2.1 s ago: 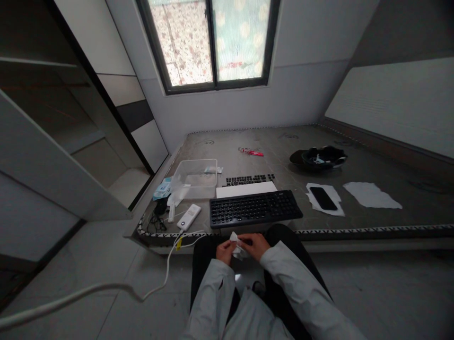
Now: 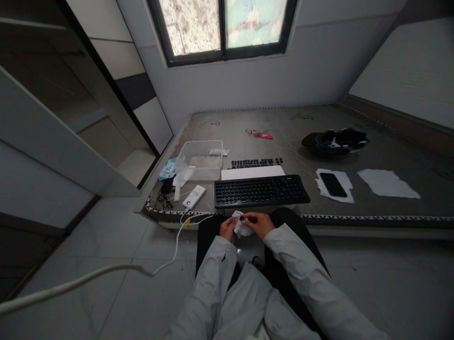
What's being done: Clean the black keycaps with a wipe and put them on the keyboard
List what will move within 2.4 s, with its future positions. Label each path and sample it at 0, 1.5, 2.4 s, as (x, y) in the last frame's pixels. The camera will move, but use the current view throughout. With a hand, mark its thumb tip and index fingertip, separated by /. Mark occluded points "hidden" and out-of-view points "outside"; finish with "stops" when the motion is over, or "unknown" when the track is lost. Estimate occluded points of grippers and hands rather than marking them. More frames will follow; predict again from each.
black keycap: (242, 218) (263, 201) (282, 184)
right hand: (243, 222)/(241, 217) (264, 204)/(263, 201) (283, 185)/(282, 184)

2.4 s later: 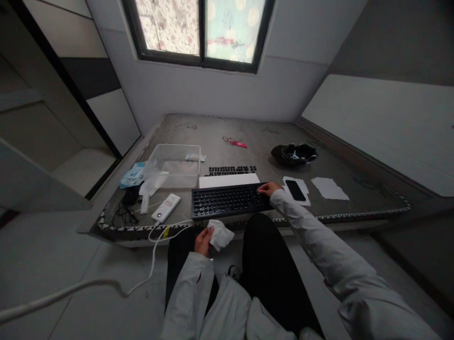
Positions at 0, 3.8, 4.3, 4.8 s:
right hand: (259, 193)/(258, 192) (257, 169)/(256, 168) (257, 170)/(258, 169) (260, 164)/(261, 163)

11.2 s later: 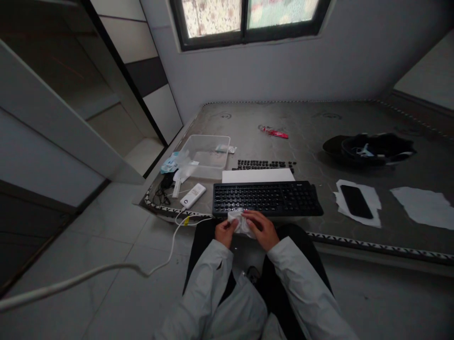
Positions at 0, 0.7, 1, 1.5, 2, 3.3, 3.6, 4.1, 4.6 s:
black keycap: hidden (241, 221) (241, 221) (244, 224) (255, 214) (288, 186) (288, 186) (288, 187) (290, 183)
right hand: (249, 222)/(243, 216) (245, 225)/(240, 218) (244, 226)/(241, 219) (245, 228)/(245, 224) (255, 216)/(261, 217) (287, 188)/(287, 187) (287, 188)/(288, 187) (287, 189)/(290, 188) (291, 185)/(293, 185)

